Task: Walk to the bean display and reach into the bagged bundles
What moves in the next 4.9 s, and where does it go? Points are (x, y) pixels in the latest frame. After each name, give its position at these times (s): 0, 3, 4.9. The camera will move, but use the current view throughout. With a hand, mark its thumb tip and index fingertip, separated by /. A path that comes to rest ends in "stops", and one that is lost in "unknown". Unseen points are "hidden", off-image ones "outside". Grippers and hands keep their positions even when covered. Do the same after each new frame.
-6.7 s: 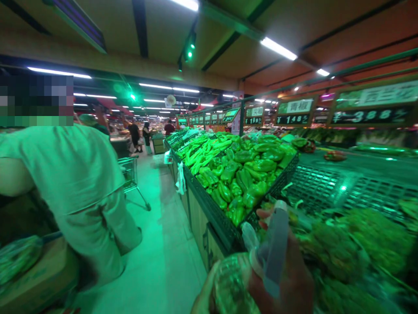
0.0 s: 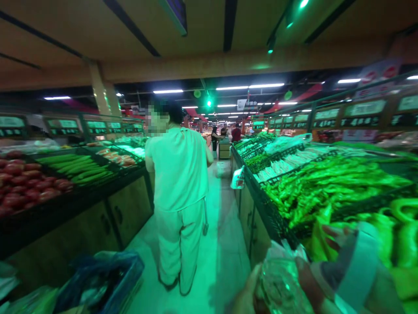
clear plastic spray bottle: hidden (255, 174) (239, 154)

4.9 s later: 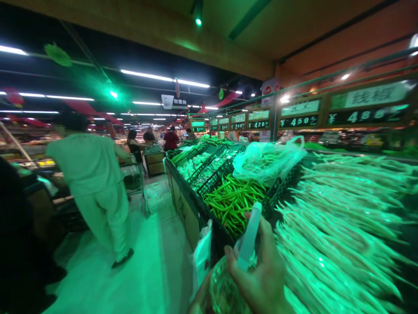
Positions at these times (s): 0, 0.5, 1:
clear plastic spray bottle: (236, 266) (224, 240) (197, 225)
right hand: (230, 243)/(251, 212) (216, 219)/(237, 202) (189, 206)/(209, 191)

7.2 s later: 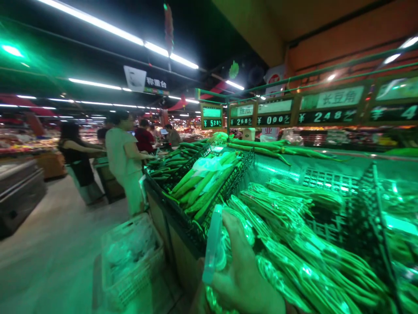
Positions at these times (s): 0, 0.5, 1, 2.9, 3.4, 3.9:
clear plastic spray bottle: (216, 266) (196, 253) (204, 256) (204, 261) (243, 239) (333, 236)
right hand: (209, 257)/(220, 213) (191, 247)/(200, 209) (198, 244)/(207, 212) (189, 251)/(203, 216) unknown

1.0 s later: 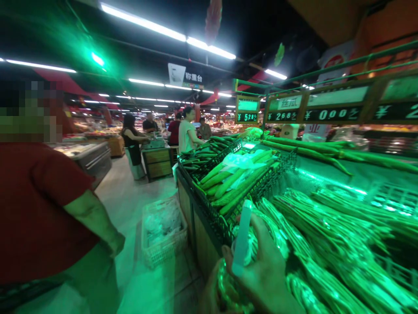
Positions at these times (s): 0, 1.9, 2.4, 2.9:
clear plastic spray bottle: (236, 260) (232, 261) (280, 253) outside
right hand: (230, 244)/(243, 214) (221, 249)/(238, 216) unknown

